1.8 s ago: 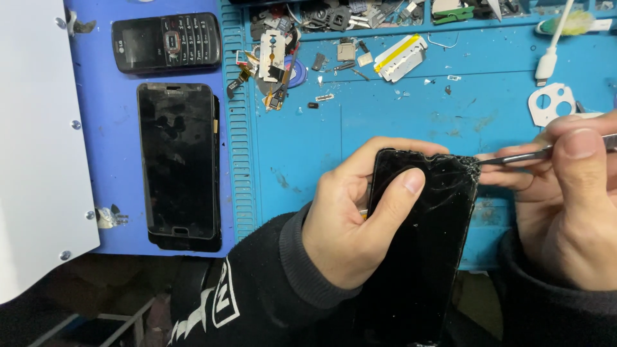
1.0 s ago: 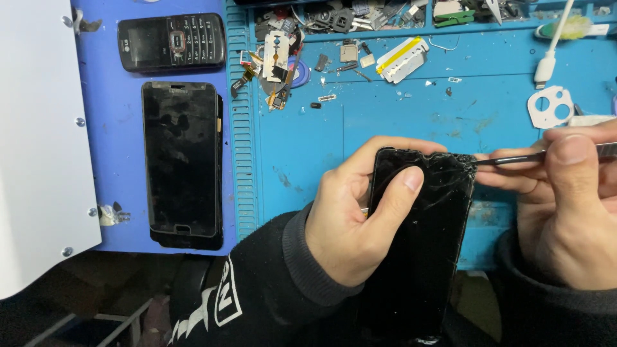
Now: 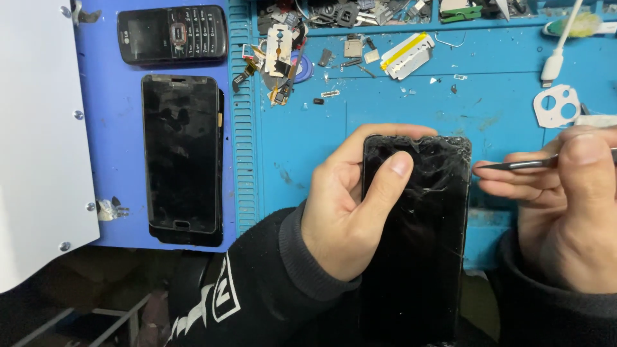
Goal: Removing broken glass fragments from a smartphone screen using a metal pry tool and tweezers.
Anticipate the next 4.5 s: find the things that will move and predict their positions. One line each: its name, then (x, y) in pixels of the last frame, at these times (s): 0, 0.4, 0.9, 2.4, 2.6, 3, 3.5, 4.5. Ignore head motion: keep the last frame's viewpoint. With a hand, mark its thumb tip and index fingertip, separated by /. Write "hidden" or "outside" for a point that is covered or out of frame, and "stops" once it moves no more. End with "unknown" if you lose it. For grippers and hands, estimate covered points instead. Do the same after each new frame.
cracked black smartphone screen: (415, 239) (416, 239) (415, 239) (421, 257) (420, 256) (422, 257) (420, 260) (417, 258)
left hand: (405, 161)/(424, 146) (410, 165)/(429, 149) (413, 168)/(435, 155) (439, 187)/(452, 199) (436, 187)/(451, 195) (437, 186)/(451, 200) (437, 189)/(449, 204) (435, 187)/(453, 192)
right hand: (589, 152)/(560, 159) (585, 154)/(557, 157) (578, 159)/(552, 178) (571, 145)/(545, 165) (574, 149)/(553, 156) (567, 153)/(549, 165) (556, 146)/(559, 148) (563, 150)/(566, 151)

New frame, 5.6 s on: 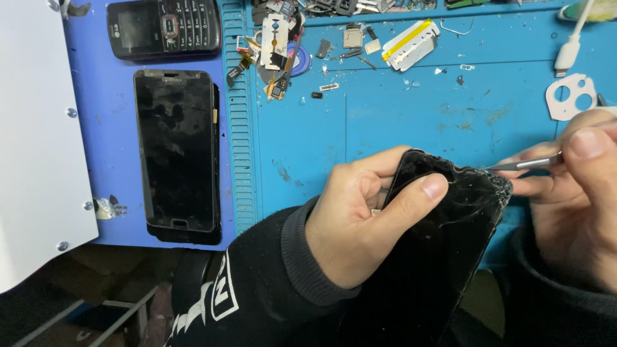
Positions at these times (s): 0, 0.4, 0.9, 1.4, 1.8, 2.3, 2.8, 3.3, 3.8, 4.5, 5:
right hand: (584, 142)/(572, 160) (586, 151)/(573, 187) (592, 140)/(574, 165) (591, 151)/(572, 157) (600, 151)/(560, 168) (588, 154)/(568, 173) (577, 145)/(559, 159) (580, 147)/(568, 156) (580, 154)/(565, 166) (581, 149)/(568, 162) (573, 153)/(572, 153)

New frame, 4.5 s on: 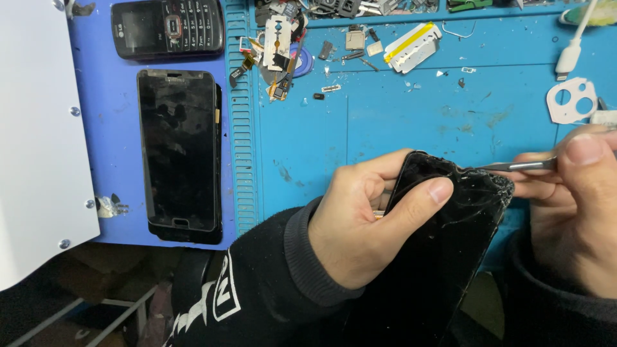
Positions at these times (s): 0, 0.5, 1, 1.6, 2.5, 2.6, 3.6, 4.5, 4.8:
cracked black smartphone screen: (423, 258) (420, 261) (419, 266) (416, 266) (415, 262) (413, 262) (394, 228) (403, 218) (417, 219)
slim metal pry tool: (551, 164) (549, 166) (552, 171) (554, 170) (549, 167) (548, 165) (558, 194) (597, 192) outside
left hand: (443, 188)/(461, 190) (443, 196)/(455, 198) (446, 197)/(455, 204) (440, 194)/(452, 203) (438, 192)/(453, 197) (436, 190)/(453, 200) (355, 137)/(385, 135) (381, 147)/(409, 147) (410, 157)/(430, 156)
right hand: (580, 152)/(568, 164) (573, 156)/(572, 156) (585, 153)/(583, 151) (578, 148)/(549, 179) (575, 150)/(565, 157) (579, 145)/(578, 142) (513, 177)/(511, 179) (520, 170)/(506, 149) (616, 145)/(574, 150)

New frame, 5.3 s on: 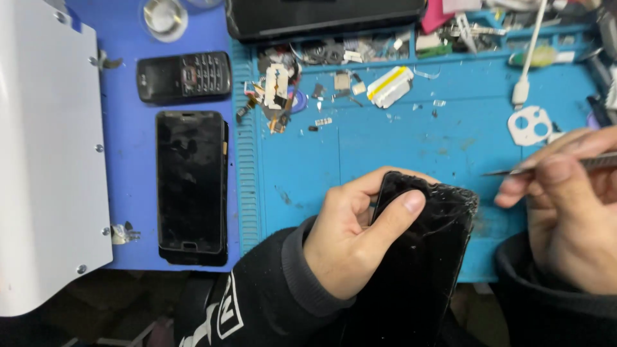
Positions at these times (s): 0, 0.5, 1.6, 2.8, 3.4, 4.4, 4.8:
slim metal pry tool: (559, 167) (521, 172) (517, 181) (511, 177) (515, 182) stops
left hand: (418, 199)/(437, 192) (421, 199)/(441, 197) (423, 198)/(443, 202) (422, 198)/(439, 206) (425, 202)/(433, 220) (417, 193)/(436, 203) (418, 196)/(432, 209)
right hand: (553, 168)/(570, 171) (528, 163)/(535, 159) (537, 163)/(521, 182) (518, 168)/(527, 154) (527, 170)/(533, 161) (525, 172)/(532, 171) (526, 177)/(534, 171)

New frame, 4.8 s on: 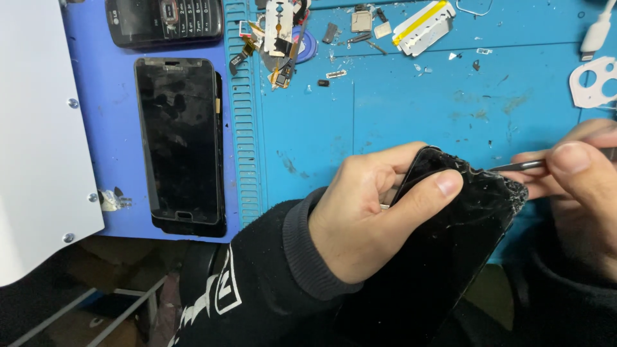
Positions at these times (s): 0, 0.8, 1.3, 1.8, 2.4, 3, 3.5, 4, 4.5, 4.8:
cracked black smartphone screen: (431, 253) (435, 255) (430, 247) (434, 250) (433, 254) (434, 256) (435, 256) (432, 261) (428, 266) (420, 252)
slim metal pry tool: (555, 161) (557, 148) (563, 157) (560, 166) (554, 160) (554, 163) (556, 164) (556, 173) (560, 182) (586, 185)
left hand: (452, 183)/(463, 197) (455, 187)/(469, 194) (445, 177)/(461, 178) (451, 182)/(469, 187) (455, 185)/(472, 192) (460, 191)/(468, 201) (458, 189)/(466, 200) (459, 196)/(460, 213) (463, 203)/(466, 215) (441, 183)/(445, 200)
right hand: (569, 159)/(579, 152) (582, 134)/(560, 143) (583, 138)/(551, 154) (568, 146)/(528, 173) (563, 146)/(559, 138) (571, 152)/(566, 141) (576, 142)/(576, 140) (565, 151)/(555, 151) (564, 164)/(572, 154) (588, 170)/(596, 194)

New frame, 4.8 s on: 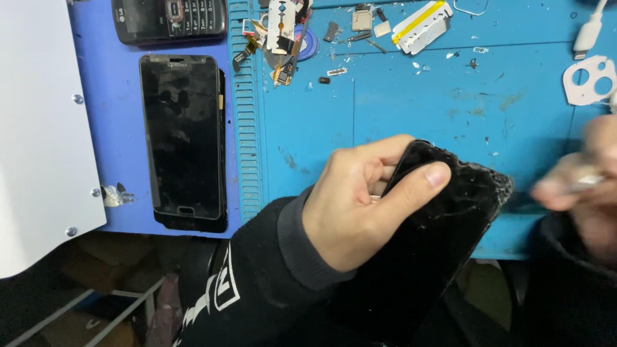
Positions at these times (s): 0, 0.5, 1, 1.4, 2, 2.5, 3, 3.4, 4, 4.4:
cracked black smartphone screen: (418, 243) (416, 247) (419, 248) (419, 249) (421, 249) (420, 246) (399, 218) (401, 223) (430, 193) (432, 198)
slim metal pry tool: (586, 180) (557, 154) (550, 156) (551, 156) (554, 154) (565, 151) (576, 170) (587, 236) (616, 176) (572, 161)
left hand: (439, 175)/(444, 192) (439, 178)/(450, 189) (447, 182)/(454, 193) (446, 182)/(448, 198) (451, 187)/(457, 196) (437, 169)/(452, 178) (368, 125)/(388, 133) (382, 124)/(396, 130) (408, 124)/(437, 134) (434, 159)/(453, 136)
right hand: (588, 165)/(597, 190) (577, 139)/(564, 157) (555, 144)/(570, 134) (550, 146)/(569, 136) (560, 143)/(569, 144) (595, 142)/(596, 143) (517, 163)/(530, 160) (503, 180)/(508, 163) (510, 145)/(547, 124) (529, 139)/(563, 117)

